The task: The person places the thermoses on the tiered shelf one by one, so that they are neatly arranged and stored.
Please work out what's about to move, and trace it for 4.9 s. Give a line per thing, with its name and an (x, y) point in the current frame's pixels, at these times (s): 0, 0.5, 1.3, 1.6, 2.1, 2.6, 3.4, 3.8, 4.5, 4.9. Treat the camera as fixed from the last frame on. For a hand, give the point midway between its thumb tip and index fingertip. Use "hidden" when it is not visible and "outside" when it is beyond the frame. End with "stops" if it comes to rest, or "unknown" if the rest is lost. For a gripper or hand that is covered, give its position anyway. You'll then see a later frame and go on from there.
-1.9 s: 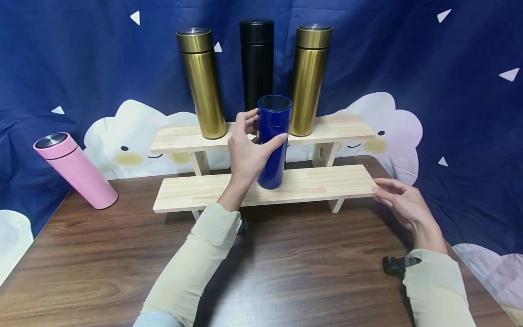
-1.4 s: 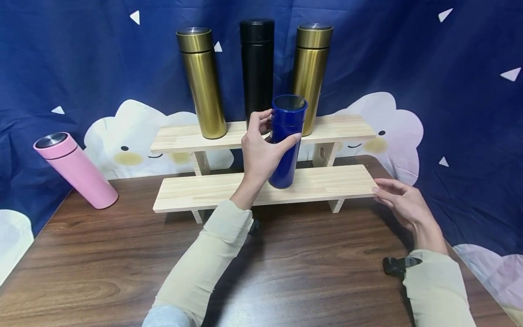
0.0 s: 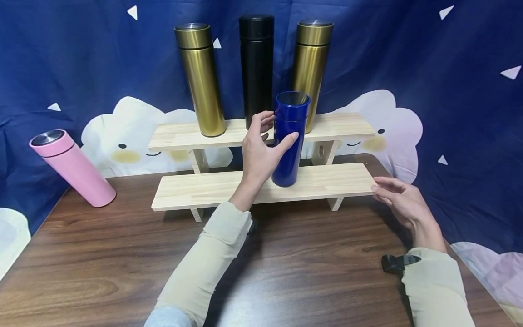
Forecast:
left hand: (290, 123) (272, 132) (222, 137) (214, 138) (193, 139) (172, 142) (140, 150) (124, 159) (86, 162) (67, 154)

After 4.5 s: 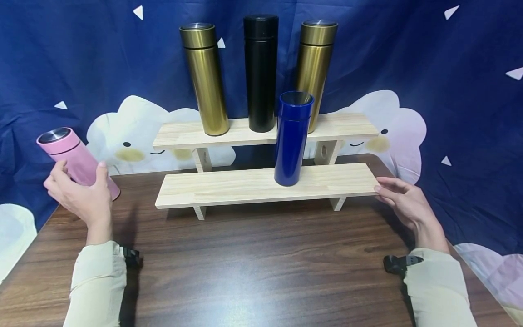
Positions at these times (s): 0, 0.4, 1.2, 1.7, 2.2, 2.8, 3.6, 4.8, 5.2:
pink thermos: (79, 166) (79, 166) (79, 166) (79, 166) (80, 167) (84, 168) (99, 164) (116, 163) (120, 163)
left hand: (91, 160) (73, 152) (70, 143) (71, 145) (71, 145) (77, 142) (104, 136) (132, 144) (140, 145)

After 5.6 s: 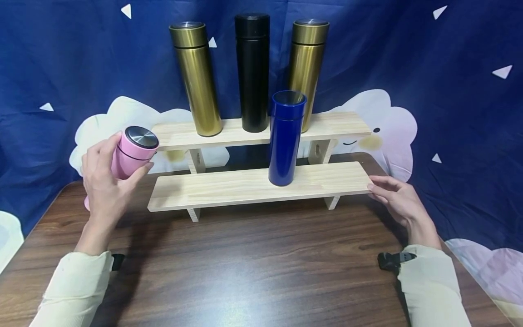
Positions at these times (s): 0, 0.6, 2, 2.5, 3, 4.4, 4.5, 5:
pink thermos: (119, 168) (130, 169) (161, 167) (176, 165) (188, 162) (216, 147) (218, 145) (224, 141)
left hand: (141, 149) (158, 151) (195, 153) (207, 149) (213, 146) (228, 118) (228, 117) (228, 113)

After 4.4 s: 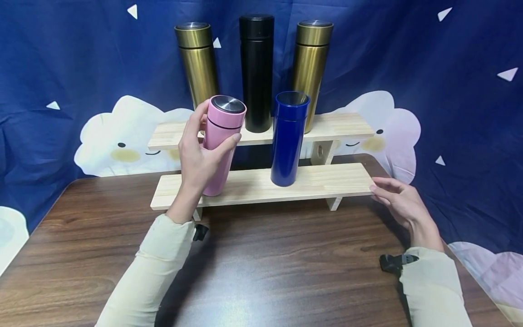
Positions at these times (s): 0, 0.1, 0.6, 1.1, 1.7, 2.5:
pink thermos: (219, 146) (221, 144) (228, 141) (230, 140) (235, 141) (234, 141)

